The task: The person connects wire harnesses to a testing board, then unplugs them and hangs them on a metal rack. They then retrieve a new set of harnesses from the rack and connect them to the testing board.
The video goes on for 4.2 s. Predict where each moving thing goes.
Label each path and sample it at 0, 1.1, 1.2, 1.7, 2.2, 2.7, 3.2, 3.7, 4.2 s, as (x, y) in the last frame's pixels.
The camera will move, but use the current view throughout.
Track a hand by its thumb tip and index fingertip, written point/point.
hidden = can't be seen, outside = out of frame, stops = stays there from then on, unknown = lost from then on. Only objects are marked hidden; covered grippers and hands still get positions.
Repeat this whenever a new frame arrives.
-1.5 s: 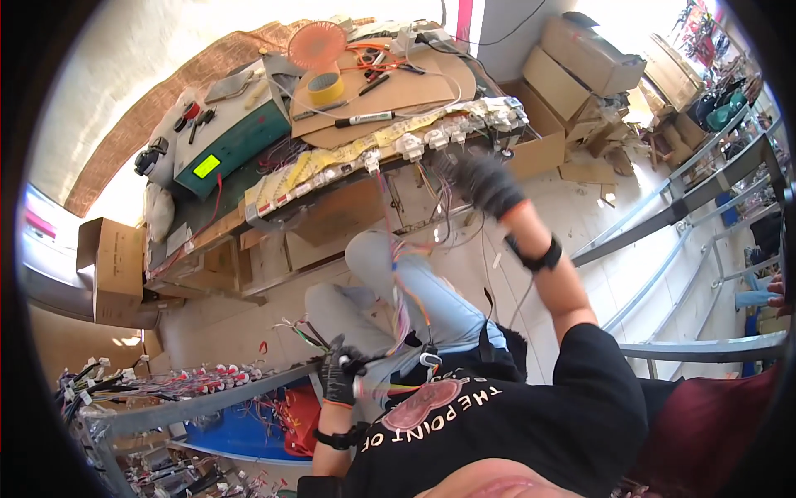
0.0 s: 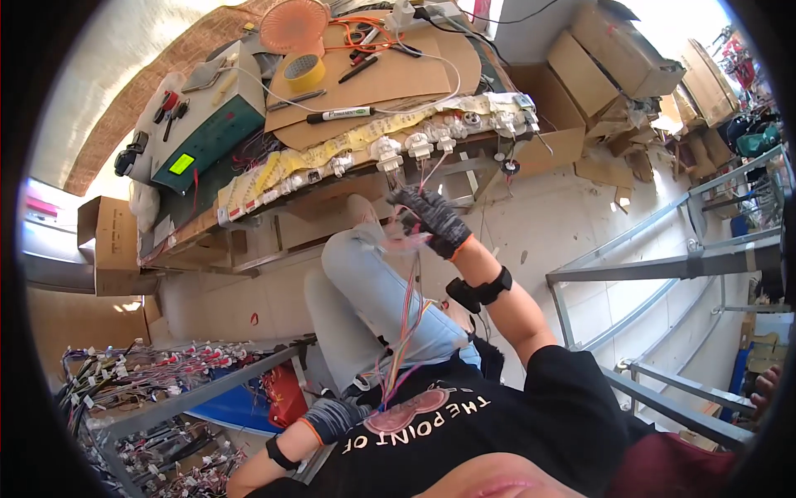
multicolored wire harness with white connectors: (405, 317) (428, 327) (429, 331) (624, 475) hidden hidden hidden hidden hidden
left hand: (365, 415)/(360, 402) (369, 334)/(370, 328) (384, 339)/(396, 332) (566, 473)/(609, 457) (712, 417)/(726, 405) (593, 359)/(644, 317) unknown
right hand: (407, 205)/(401, 198) (518, 185)/(528, 175) (538, 265)/(552, 248) outside/(658, 476) unknown

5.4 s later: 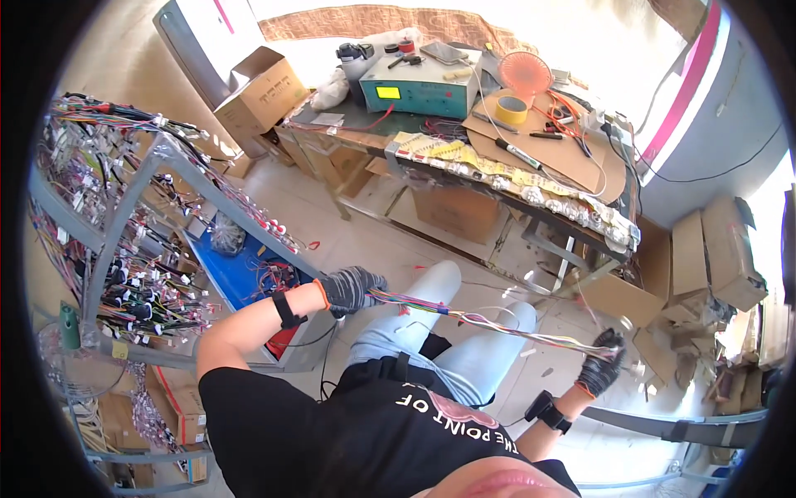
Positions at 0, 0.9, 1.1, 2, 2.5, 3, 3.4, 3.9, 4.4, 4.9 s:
multicolored wire harness with white and red connectors: (454, 314) (427, 339) (411, 334) (464, 283) (461, 290) (491, 269) (454, 264) (359, 305) (367, 277) (367, 261)
left hand: (377, 302)/(383, 294) (376, 300)/(370, 265) (366, 301)/(364, 312) (358, 331)/(362, 324) (341, 338)/(349, 329) (325, 294)/(336, 306) (381, 273)/(401, 282) (356, 275)/(370, 242) (366, 276)/(378, 251) (361, 264)/(362, 261)
right hand: (626, 352)/(621, 337) (510, 368)/(533, 363) (426, 344)/(437, 315) (474, 295)/(471, 287) (476, 287)/(482, 278) (494, 281)/(493, 279) (443, 280)/(446, 267) (404, 276)/(406, 270) (411, 187)/(403, 189) (403, 173)/(397, 175)

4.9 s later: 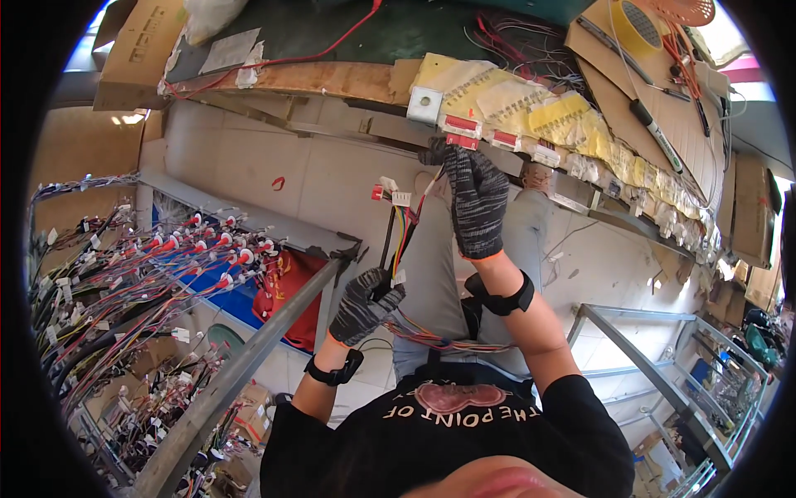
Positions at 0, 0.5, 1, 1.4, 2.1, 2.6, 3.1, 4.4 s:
multicolored wire harness with white and red connectors: (435, 341) (438, 356) (449, 345) (453, 340) (454, 322) (460, 324) (463, 329) (505, 316)
left hand: (397, 292)/(395, 284) (415, 323)/(434, 304) (428, 297)/(428, 264) (429, 291)/(439, 260) (439, 275)/(447, 243) (441, 264)/(439, 218) (443, 267)/(451, 257) (489, 292)/(486, 285)
right hand: (458, 156)/(438, 154) (450, 153)/(431, 151) (450, 235)/(443, 179) (486, 249)/(467, 219) (492, 167)/(486, 165) (503, 169)/(497, 166) (532, 177)/(517, 179) (545, 198)/(524, 193)

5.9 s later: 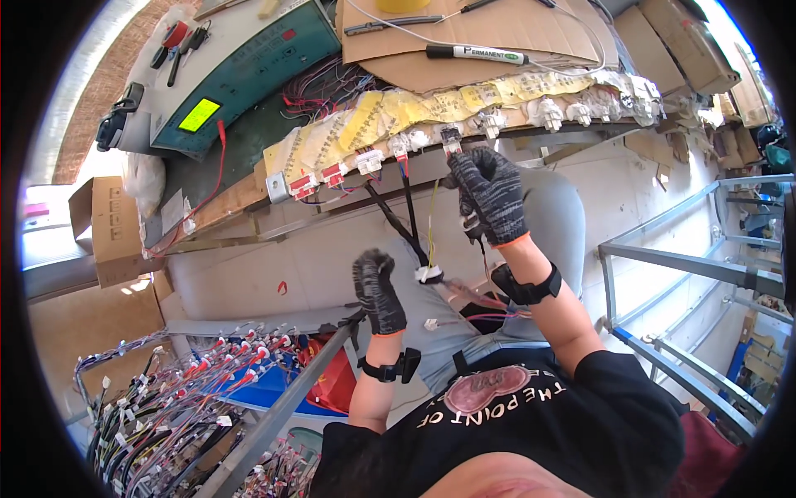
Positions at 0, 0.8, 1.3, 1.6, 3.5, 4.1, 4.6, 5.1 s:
multicolored wire harness with white and red connectors: (473, 296) (483, 294) (503, 268) (497, 252) (543, 256) (555, 214) (551, 189) (553, 187)
left hand: (378, 263)/(378, 248) (453, 328)/(453, 308) (485, 206)/(477, 196) (497, 283)/(498, 275) (528, 265)/(538, 250) (543, 200)/(543, 192) (549, 178)/(555, 170) (542, 152)/(558, 162)
right hand: (456, 160)/(454, 172) (452, 150)/(448, 165) (504, 230)/(495, 205) (499, 160)/(485, 164) (580, 259)/(578, 259) (585, 176)/(585, 166) (573, 134)/(571, 132) (585, 190)/(565, 183)

